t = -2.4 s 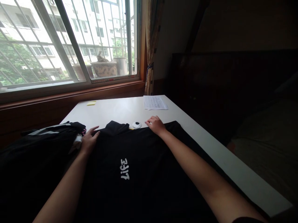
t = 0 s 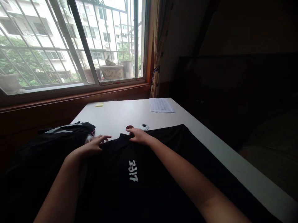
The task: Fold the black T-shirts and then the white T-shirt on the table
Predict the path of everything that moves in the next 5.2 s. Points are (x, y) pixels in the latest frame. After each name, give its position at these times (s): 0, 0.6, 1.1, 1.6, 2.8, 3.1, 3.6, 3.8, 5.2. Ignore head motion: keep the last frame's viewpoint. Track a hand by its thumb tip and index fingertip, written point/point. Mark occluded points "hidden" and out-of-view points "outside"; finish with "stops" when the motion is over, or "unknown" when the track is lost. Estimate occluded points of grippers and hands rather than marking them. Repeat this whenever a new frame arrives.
left hand: (102, 150)/(112, 139) (104, 144)/(108, 141) (101, 142)/(105, 142) (101, 141)/(104, 138) (116, 145)/(115, 136) (113, 144)/(109, 136) (110, 143)/(108, 135) (109, 145)/(116, 136) (111, 144)/(111, 136)
right hand: (130, 141)/(124, 132) (141, 145)/(136, 148) (140, 134)/(137, 129) (135, 132)/(133, 132) (138, 132)/(135, 132) (137, 128)/(135, 129) (136, 134)/(134, 130) (136, 133)/(134, 130) (166, 131)/(163, 126)

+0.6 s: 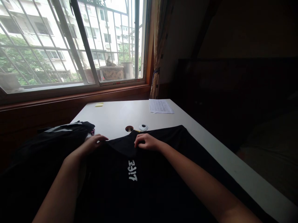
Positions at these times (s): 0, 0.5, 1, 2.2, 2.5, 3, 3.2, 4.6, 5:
left hand: (104, 143)/(108, 141) (100, 142)/(105, 141) (100, 140)/(103, 137) (115, 145)/(115, 136) (113, 144)/(109, 135) (110, 143)/(107, 135) (109, 145)/(116, 136) (111, 143)/(111, 136) (105, 139)/(105, 135)
right hand: (140, 145)/(136, 147) (139, 134)/(137, 129) (135, 132)/(132, 132) (137, 132)/(135, 132) (136, 129)/(135, 129) (135, 134)/(133, 130) (135, 134)/(133, 130) (165, 131)/(162, 127) (183, 131)/(181, 128)

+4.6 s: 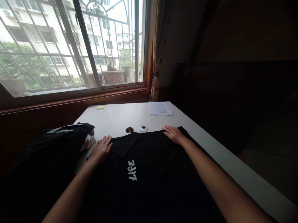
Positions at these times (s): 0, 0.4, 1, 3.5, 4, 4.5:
black T-shirt with white LIFE lettering: (154, 173) (152, 174) (151, 172) (151, 168) (151, 161) (152, 161)
left hand: (111, 144)/(111, 137) (106, 140)/(105, 136) (106, 137)/(106, 137) (108, 133)/(107, 134) (113, 128)/(114, 126) (129, 150)/(132, 140)
right hand: (164, 132)/(162, 128) (182, 132)/(180, 129) (183, 131)/(180, 128) (182, 122)/(184, 125) (177, 120)/(177, 118) (162, 129)/(163, 125)

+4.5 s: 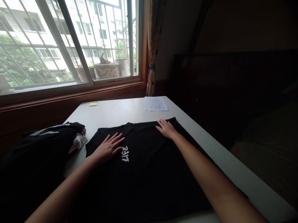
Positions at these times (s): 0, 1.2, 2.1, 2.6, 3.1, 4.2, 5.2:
black T-shirt with white LIFE lettering: (145, 159) (146, 171) (146, 171) (146, 171) (146, 171) (146, 169) (146, 166)
left hand: (122, 149)/(125, 139) outside outside unknown
right hand: (156, 126)/(157, 121) (178, 137)/(177, 131) (180, 137)/(177, 132) outside outside (127, 214)/(122, 211) (134, 199)/(132, 179)

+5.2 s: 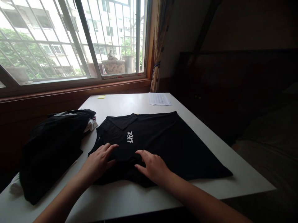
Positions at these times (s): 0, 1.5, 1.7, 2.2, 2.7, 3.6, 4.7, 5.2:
black T-shirt with white LIFE lettering: (148, 144) (147, 143) (147, 144) (147, 143) (147, 144) (146, 145) (147, 151) (147, 153)
left hand: (113, 158)/(118, 147) (101, 167)/(109, 158) (127, 169)/(135, 157) (122, 149)/(125, 137) (119, 145)/(121, 135) (116, 143)/(119, 134) (110, 134)/(112, 131) (110, 123)/(108, 124)
right hand: (137, 166)/(136, 153) (138, 189)/(138, 188) (138, 188)/(138, 189) (139, 195)/(143, 195) (134, 185)/(140, 181) (171, 118)/(169, 117) (179, 119)/(179, 118) (175, 116)/(176, 115)

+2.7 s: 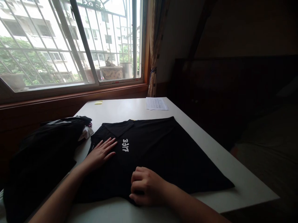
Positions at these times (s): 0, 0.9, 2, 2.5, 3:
black T-shirt with white LIFE lettering: (143, 152) (143, 153) (144, 160) stops
left hand: (115, 154)/(118, 143) (112, 152)/(115, 142) (105, 143)/(108, 139) (106, 130)/(104, 131) (103, 129)/(102, 130)
right hand: (130, 199)/(136, 195) (168, 124)/(166, 123) (177, 124)/(176, 123) (173, 121)/(174, 120) (175, 120)/(177, 118)

